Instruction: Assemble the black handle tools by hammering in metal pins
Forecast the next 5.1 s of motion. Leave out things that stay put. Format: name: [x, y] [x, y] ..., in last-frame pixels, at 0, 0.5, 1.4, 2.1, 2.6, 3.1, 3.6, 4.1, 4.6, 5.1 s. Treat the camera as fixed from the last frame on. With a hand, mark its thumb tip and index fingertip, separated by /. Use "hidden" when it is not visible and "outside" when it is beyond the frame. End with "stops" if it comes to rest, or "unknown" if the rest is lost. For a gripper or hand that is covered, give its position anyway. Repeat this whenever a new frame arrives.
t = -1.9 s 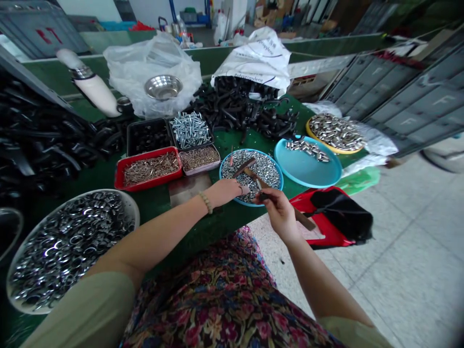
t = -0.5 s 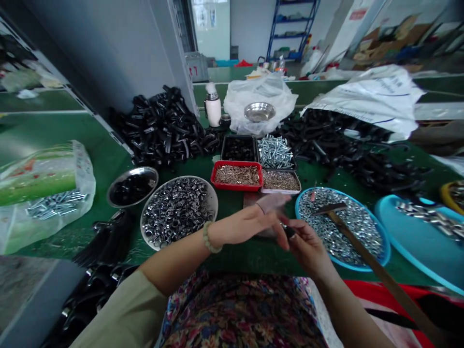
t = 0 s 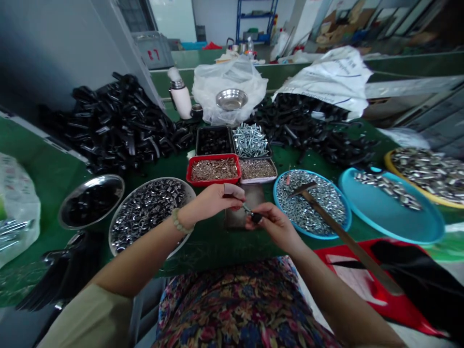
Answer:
black plug with metal stem: [254, 217] [264, 209] [266, 207] [271, 230] [265, 238] [256, 222] [256, 232] [264, 241] [236, 215] [242, 216]
curved black handle: hidden hidden [125, 128] [243, 242] [234, 224] [230, 216] [244, 220] [247, 228] [232, 207] [245, 215]
left hand: [244, 204]/[246, 202] [241, 192]/[248, 181] [147, 135]/[143, 126] [252, 233]/[255, 228] [254, 232]/[255, 228] [241, 211]/[235, 200] [257, 229]/[252, 214] [262, 239]/[253, 215] [243, 218]/[243, 193] [245, 220]/[252, 205]
right hand: [259, 219]/[253, 213] [267, 214]/[261, 207] [270, 213]/[266, 207] [271, 236]/[261, 225] [268, 242]/[258, 234] [268, 237]/[253, 226] [263, 249]/[253, 243] [269, 242]/[263, 228] [244, 199]/[245, 197] [225, 167]/[224, 167]

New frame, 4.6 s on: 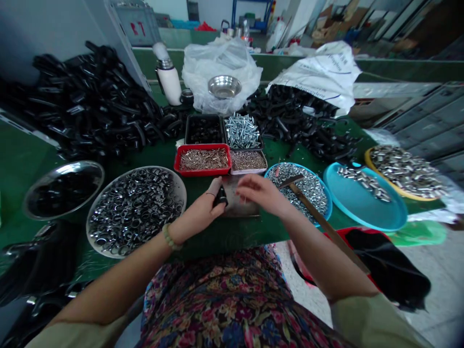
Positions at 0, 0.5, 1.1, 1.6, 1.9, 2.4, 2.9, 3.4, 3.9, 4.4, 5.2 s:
wooden-handled hammer: [319, 217] [319, 217] [319, 217] [294, 184] [259, 182] [289, 179] [330, 211] stops
black plug with metal stem: [224, 203] [230, 204] [236, 205] [236, 205] [235, 203] [239, 199] [243, 194] [247, 188] hidden hidden hidden
curved black handle: [220, 195] [235, 204] [236, 197] [236, 196] [235, 195] [234, 205] [229, 189] [232, 187] [227, 194] [231, 195] [227, 193]
shiny metal clip: hidden hidden hidden hidden hidden hidden hidden [275, 185] [238, 190] [241, 194] [235, 188]
left hand: [231, 206]/[232, 182] [233, 208]/[240, 194] [234, 206]/[235, 189] [234, 207]/[235, 188] [234, 206]/[234, 185] [236, 204]/[241, 192] [240, 179]/[230, 168] [244, 192]/[235, 172] [240, 197]/[234, 174] [247, 198]/[244, 182] [241, 180]/[237, 178]
right hand: [232, 186]/[233, 185] [214, 156]/[214, 155] [240, 187]/[241, 189] [292, 192]/[297, 187] [267, 196]/[263, 188] [286, 194]/[287, 185] [365, 184]/[365, 181] [279, 188]/[281, 181] [244, 183]/[247, 192] [252, 188]/[257, 193] [341, 144]/[345, 145]

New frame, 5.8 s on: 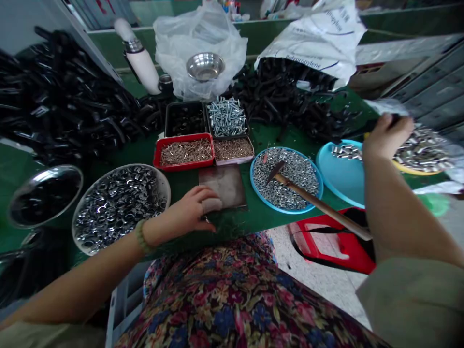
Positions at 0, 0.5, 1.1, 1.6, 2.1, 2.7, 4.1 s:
curved black handle: [203, 218] [202, 206] [206, 215] [204, 223] [190, 190] [206, 200] [217, 197]
black lever handle: [371, 126] [302, 183] [242, 217] [253, 228] [220, 180] stops
shiny metal clip: [204, 218] [189, 181] [207, 177] [218, 185] [210, 179] [223, 190] [225, 188]
left hand: [214, 219]/[222, 204] [192, 190]/[197, 190] [205, 188]/[205, 189] [216, 197]/[212, 195] [199, 196]/[200, 180] [186, 149]/[190, 147] [209, 186]/[216, 171]
right hand: [383, 118]/[386, 120] [304, 139]/[299, 152] [220, 177]/[220, 193] [212, 184]/[220, 200] [211, 153]/[209, 166] [197, 150]/[197, 149] [227, 170]/[224, 169]

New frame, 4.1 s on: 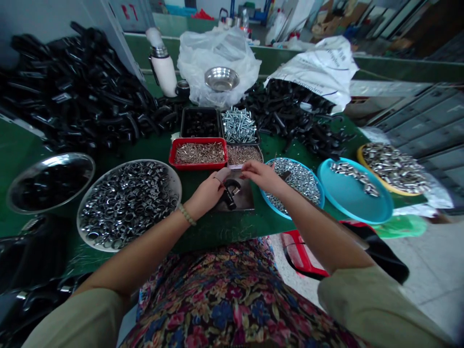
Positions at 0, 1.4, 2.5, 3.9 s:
wooden-handled hammer: [286, 176] [256, 178] [317, 206] [317, 206]
black lever handle: [232, 184] [231, 184] [237, 202] [238, 204]
left hand: [223, 186]/[231, 173] [222, 202]/[228, 191] [225, 190]/[221, 191] [231, 185]/[232, 185]
right hand: [242, 172]/[238, 171] [253, 186]/[253, 181] [241, 154]/[240, 153] [238, 177]/[237, 178]

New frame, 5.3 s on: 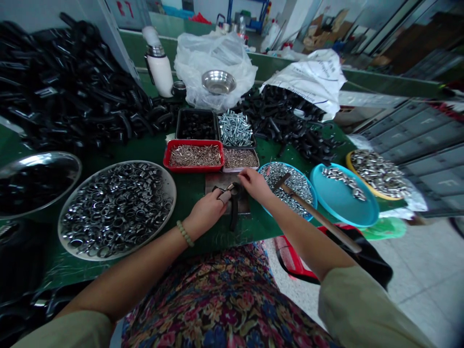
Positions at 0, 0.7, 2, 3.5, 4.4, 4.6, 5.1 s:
wooden-handled hammer: [312, 211] [312, 211] [312, 211] [282, 184] [243, 175] [260, 175] [274, 177]
curved black handle: [220, 190] [218, 190] [218, 190] [218, 190] [218, 190] [220, 201] [220, 201]
left hand: [225, 205]/[229, 198] [226, 205]/[229, 198] [227, 205]/[229, 198] [227, 205]/[229, 196] [225, 206]/[229, 198] [221, 182]/[221, 172] [237, 153]/[236, 155]
right hand: [238, 177]/[238, 179] [235, 181]/[234, 183] [234, 183]/[232, 183] [286, 194]/[286, 186] [250, 183]/[245, 177] [250, 189]/[245, 181] [272, 191]/[268, 181]

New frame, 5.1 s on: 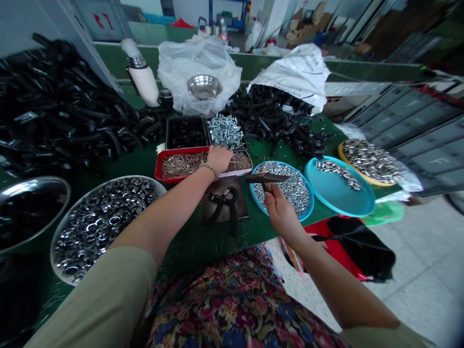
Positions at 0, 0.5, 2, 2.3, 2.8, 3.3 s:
wooden-handled hammer: [267, 181] [268, 184] hidden [253, 192] [259, 189] [284, 201]
curved black handle: [216, 209] [216, 209] [223, 199] [216, 202] [210, 213] [210, 213]
left hand: [229, 157]/[230, 160] [229, 154]/[229, 157] [228, 205]/[230, 202] [217, 226]/[221, 208] [168, 220]/[173, 205] [64, 193]/[50, 202]

